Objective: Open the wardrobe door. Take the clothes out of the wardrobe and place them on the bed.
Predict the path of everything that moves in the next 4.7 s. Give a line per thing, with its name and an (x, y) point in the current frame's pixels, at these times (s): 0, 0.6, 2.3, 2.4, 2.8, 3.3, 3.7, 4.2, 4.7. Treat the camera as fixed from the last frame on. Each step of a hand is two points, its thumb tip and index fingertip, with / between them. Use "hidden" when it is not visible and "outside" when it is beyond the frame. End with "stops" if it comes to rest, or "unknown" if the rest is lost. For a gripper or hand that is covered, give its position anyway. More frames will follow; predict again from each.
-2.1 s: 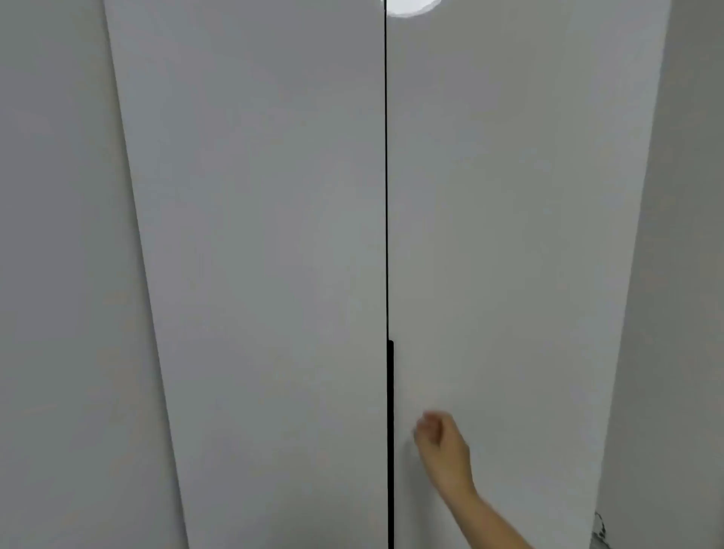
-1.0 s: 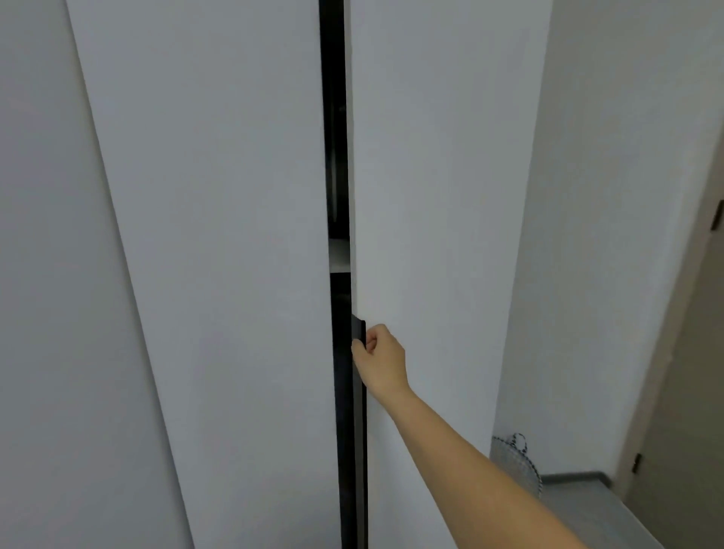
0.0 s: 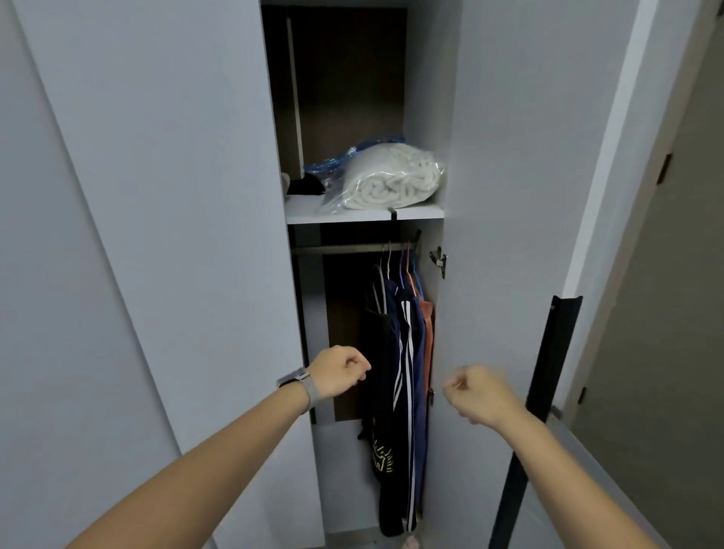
plain white wardrobe door: (198, 272) (195, 224) (106, 381) stops
blue T-shirt on pink hanger: hidden hidden hidden (272, 357) (309, 337) (317, 325) (332, 316) (341, 331) (382, 423)
black garment with yellow print on grey hanger: (385, 413) (385, 413) (393, 382) (373, 383) (360, 381) (372, 388) (386, 371) (358, 398) (455, 517)
left hand: (365, 361)/(373, 370) (300, 286)/(299, 283) unknown
right hand: (450, 388)/(449, 403) (358, 345)/(351, 339) (373, 289)/(376, 292) (352, 288)/(352, 291) (318, 283)/(316, 289) (328, 264)/(324, 275) (335, 254)/(335, 264) (348, 297)/(357, 302) (434, 478)/(444, 512)

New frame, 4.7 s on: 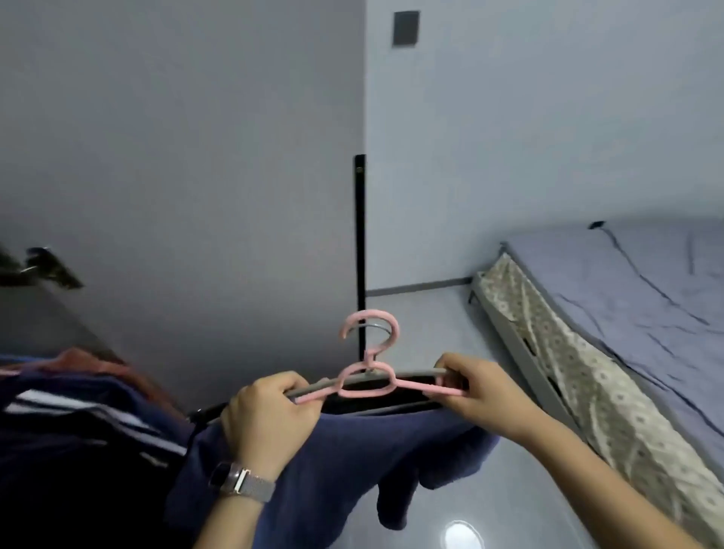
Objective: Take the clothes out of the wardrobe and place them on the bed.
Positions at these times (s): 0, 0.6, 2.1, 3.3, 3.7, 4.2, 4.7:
blue T-shirt on pink hanger: (328, 464) (665, 494) outside stops
black garment with yellow print on grey hanger: (379, 405) (696, 421) (671, 361) stops
navy trousers on white hanger: outside outside outside outside (68, 507) outside outside
left hand: (324, 388)/(301, 402) outside outside outside outside unknown
right hand: (424, 391)/(448, 389) outside outside (290, 540)/(253, 543) outside outside outside

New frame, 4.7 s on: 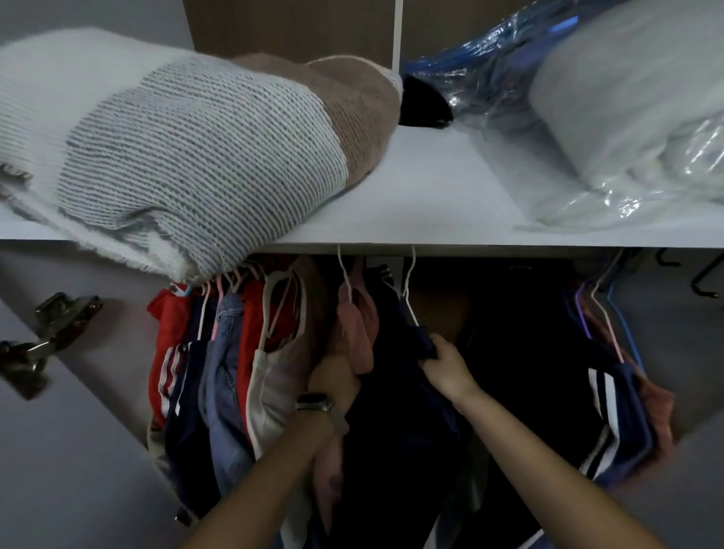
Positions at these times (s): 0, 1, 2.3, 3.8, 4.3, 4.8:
pink collared shirt on white hanger: (345, 374) (457, 436) hidden hidden hidden hidden
navy trousers on white hanger: (402, 430) (571, 501) hidden hidden hidden hidden
left hand: (348, 368)/(340, 342) (386, 329)/(382, 305) unknown
right hand: (418, 357)/(412, 343) (461, 331)/(474, 359) unknown

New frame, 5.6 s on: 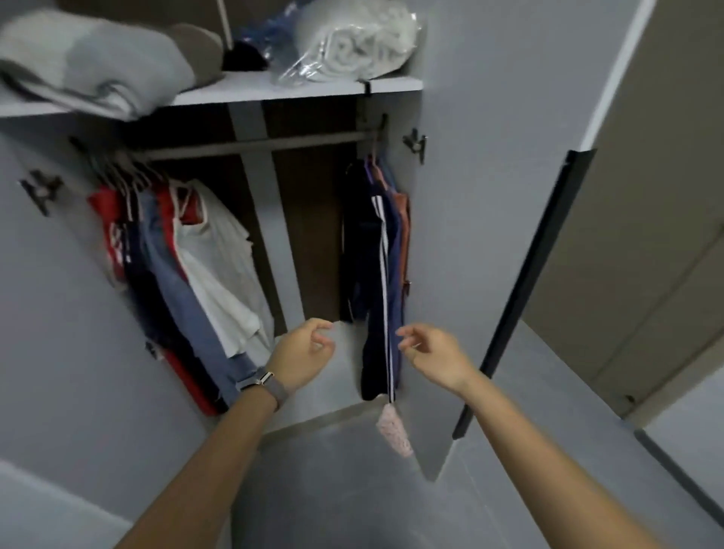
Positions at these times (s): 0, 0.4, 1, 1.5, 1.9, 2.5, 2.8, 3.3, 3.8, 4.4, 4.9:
white T-shirt on cream hanger: (224, 277) (224, 277) (224, 277) (226, 293) (233, 293) (295, 286) (302, 291) (312, 258) (351, 300) (459, 437) outside
dark white-striped trousers on purple hanger: (371, 277) (371, 277) (374, 256) (318, 265) (303, 271) (330, 267) (312, 267) (354, 246) (363, 251) (522, 439) outside
left hand: (335, 339)/(333, 328) (288, 289)/(289, 278) (233, 223)/(238, 218) (180, 216)/(166, 202) (203, 237)/(180, 224) (287, 195)/(289, 195) (248, 197)/(258, 196) (249, 185)/(250, 176) (338, 219)/(338, 210) (509, 362)/(505, 344) outside
right hand: (408, 349)/(398, 340) (351, 268)/(345, 261) (360, 203)/(378, 191) (288, 189)/(287, 190) (295, 196)/(294, 198) (302, 200)/(298, 192) (271, 196)/(286, 184) (293, 165)/(304, 166) (343, 222)/(357, 224) (547, 469)/(558, 483) unknown

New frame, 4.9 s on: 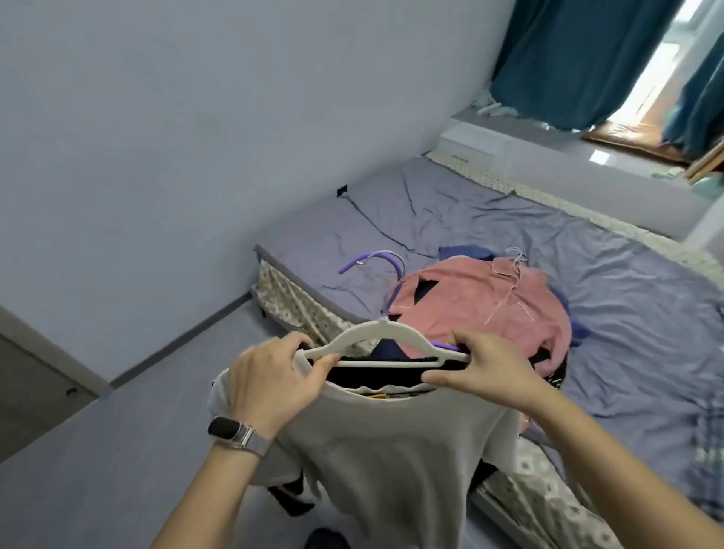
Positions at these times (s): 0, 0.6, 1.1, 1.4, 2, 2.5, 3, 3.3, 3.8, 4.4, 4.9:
white T-shirt on cream hanger: (385, 453) (440, 355) (457, 329) (465, 328) (477, 329) stops
dark white-striped trousers on purple hanger: (379, 376) (474, 316) (520, 291) (363, 329) stops
left hand: (336, 357)/(309, 355) (442, 226)/(431, 231) (493, 200)/(485, 209) (514, 193)/(507, 192) (357, 255)/(355, 248) outside unknown
right hand: (424, 371)/(456, 365) (524, 263)/(534, 289) (553, 209)/(545, 214) (559, 226)/(557, 228) (416, 254)/(408, 259) outside unknown

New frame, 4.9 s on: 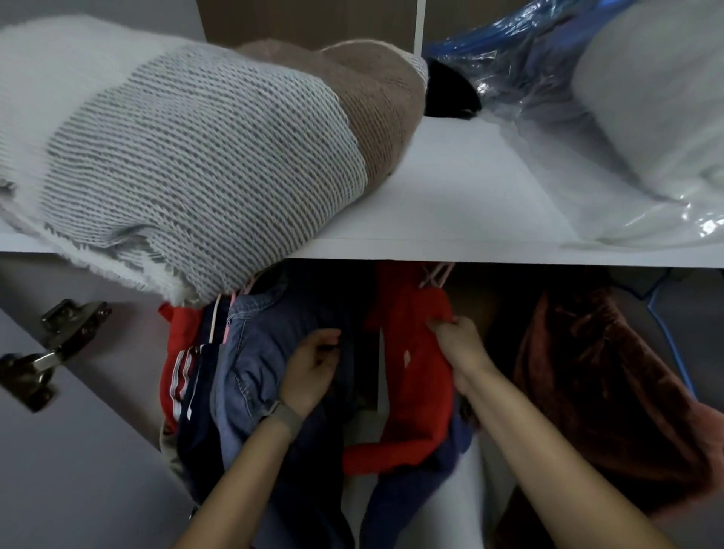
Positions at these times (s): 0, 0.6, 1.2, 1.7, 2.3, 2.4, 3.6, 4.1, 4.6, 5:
red collared top on pink hanger: (409, 374) outside hidden hidden hidden hidden hidden hidden hidden hidden
blue trousers on pink wire hanger: (419, 481) (444, 540) outside hidden hidden hidden hidden hidden hidden hidden
rust velvet trousers on blue hanger: (611, 402) (611, 402) (611, 402) (611, 402) (611, 402) (611, 402) (611, 402) (611, 402) (611, 402) (622, 446)
left hand: (332, 352)/(341, 334) (587, 514)/(554, 463) unknown
right hand: (425, 321)/(416, 327) outside unknown

